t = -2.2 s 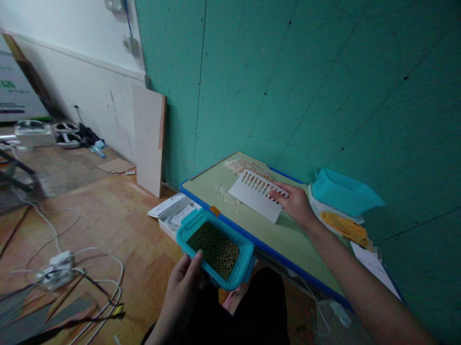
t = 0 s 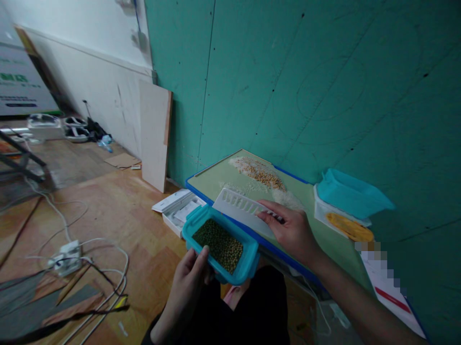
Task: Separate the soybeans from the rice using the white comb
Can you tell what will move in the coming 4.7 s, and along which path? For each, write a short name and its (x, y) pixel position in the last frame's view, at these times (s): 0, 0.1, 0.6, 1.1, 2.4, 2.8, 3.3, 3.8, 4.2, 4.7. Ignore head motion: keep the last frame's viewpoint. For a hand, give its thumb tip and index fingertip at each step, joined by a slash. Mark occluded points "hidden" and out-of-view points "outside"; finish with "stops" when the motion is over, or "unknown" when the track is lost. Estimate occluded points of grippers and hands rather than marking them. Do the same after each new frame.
white slotted comb: (245, 211) (241, 211) (203, 200) (212, 187) (273, 189) (282, 195) (307, 211) (288, 226) (290, 202) (284, 199)
left hand: (207, 248)/(208, 262) (207, 248)/(207, 261) (207, 247)/(205, 261) (210, 250)/(206, 262) (213, 251)/(208, 258) (212, 252)/(207, 259) (212, 254)/(206, 257) (217, 255)/(208, 261) (217, 252)/(208, 257) (210, 250)/(206, 258)
right hand: (260, 213)/(254, 203) (256, 215)/(249, 205) (219, 221)/(205, 206) (196, 196)/(200, 182) (278, 204)/(274, 193) (294, 210)/(286, 198) (322, 218)/(315, 205) (321, 247)/(297, 234) (314, 221)/(298, 211) (302, 207)/(293, 198)

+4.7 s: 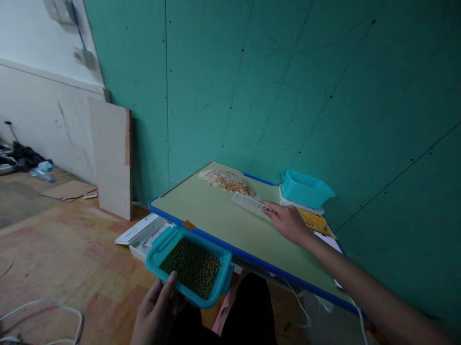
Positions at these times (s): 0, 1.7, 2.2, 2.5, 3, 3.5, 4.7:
white slotted comb: (251, 205) hidden (240, 188) (238, 189) (234, 186) (225, 168) (217, 176)
teal plastic container of beans: (190, 265) (190, 266) (189, 265) (184, 267) (176, 261) (179, 262) hidden
left hand: (178, 276)/(176, 286) (178, 278)/(175, 287) (177, 276)/(175, 272) (170, 276)/(169, 271) (165, 268)/(164, 266) (168, 271)/(170, 268) unknown

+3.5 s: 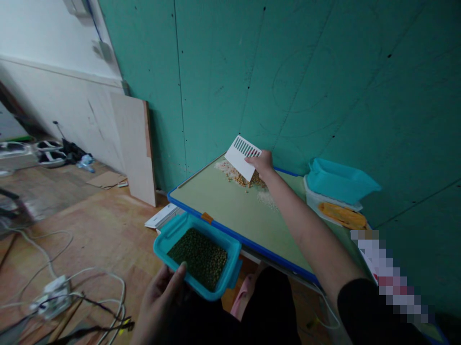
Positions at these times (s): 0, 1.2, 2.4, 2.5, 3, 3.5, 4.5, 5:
white slotted comb: (243, 157) (234, 166) (224, 172) (224, 175) (227, 184) (226, 179) (227, 191) (228, 196)
teal plastic container of beans: (198, 255) hidden (192, 255) (189, 251) stops
right hand: (247, 160)/(247, 156) (239, 168)/(239, 162) (230, 177)/(231, 172) (230, 180)/(232, 178) (234, 190)/(234, 187) (234, 186)/(234, 184) (235, 192)/(237, 191) (232, 198)/(235, 196)

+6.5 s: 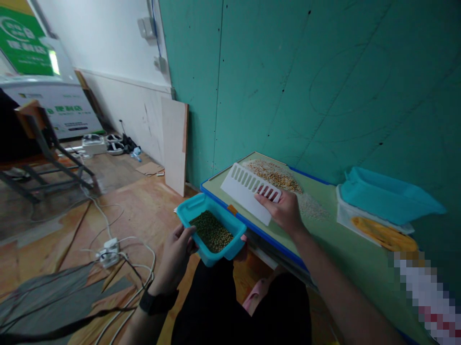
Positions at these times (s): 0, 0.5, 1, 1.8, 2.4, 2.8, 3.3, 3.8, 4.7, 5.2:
white slotted comb: (249, 193) (267, 187) (264, 192) (261, 194) (301, 201) (313, 225) (292, 227) (279, 214) (319, 219) (304, 216)
teal plastic container of beans: (211, 228) (227, 239) (229, 237) (229, 237) (228, 238) (238, 248) (238, 244) (228, 237) stops
left hand: (198, 226)/(197, 230) (218, 241)/(214, 255) (220, 243)/(218, 253) (220, 244)/(219, 252) (221, 245)/(218, 251) (228, 253)/(225, 250) (228, 246)/(227, 245) (221, 239)/(219, 242) (221, 247)/(220, 244) (221, 246)/(220, 241)
right hand: (258, 195)/(259, 197) (274, 190)/(277, 187) (272, 194)/(276, 194) (269, 197)/(274, 198) (309, 205)/(310, 203) (322, 228)/(324, 233) (302, 234)/(301, 238) (288, 223)/(288, 224) (329, 227)/(331, 232) (312, 223)/(315, 228)

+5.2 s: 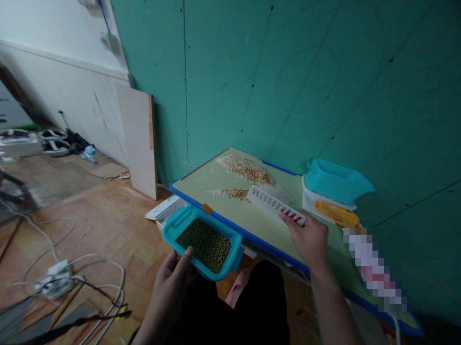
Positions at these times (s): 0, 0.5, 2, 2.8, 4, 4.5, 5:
white slotted comb: (274, 207) (268, 206) (281, 203) (271, 206) (241, 232) (266, 203) (261, 205)
right hand: (282, 212)/(284, 216) (275, 212)/(277, 215) (287, 211)/(291, 216) (278, 212)/(280, 215) (255, 241)/(249, 239) (273, 209)/(275, 211) (269, 211)/(270, 213)

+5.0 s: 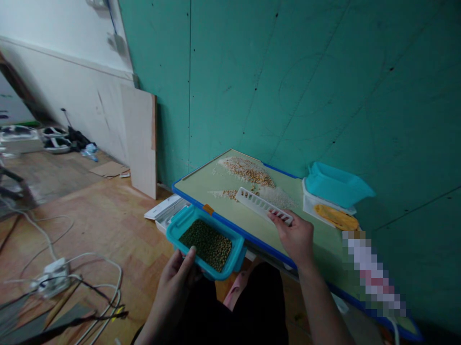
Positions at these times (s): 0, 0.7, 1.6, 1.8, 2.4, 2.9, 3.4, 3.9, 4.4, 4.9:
white slotted comb: (263, 207) (256, 204) (244, 207) (242, 213) (254, 195) (244, 190) (244, 192) stops
right hand: (270, 213)/(271, 215) (263, 210)/(264, 212) (253, 213)/(253, 214) (250, 219)/(250, 219) (261, 199)/(263, 200) (251, 193)/(254, 194) (251, 195)/(254, 194) stops

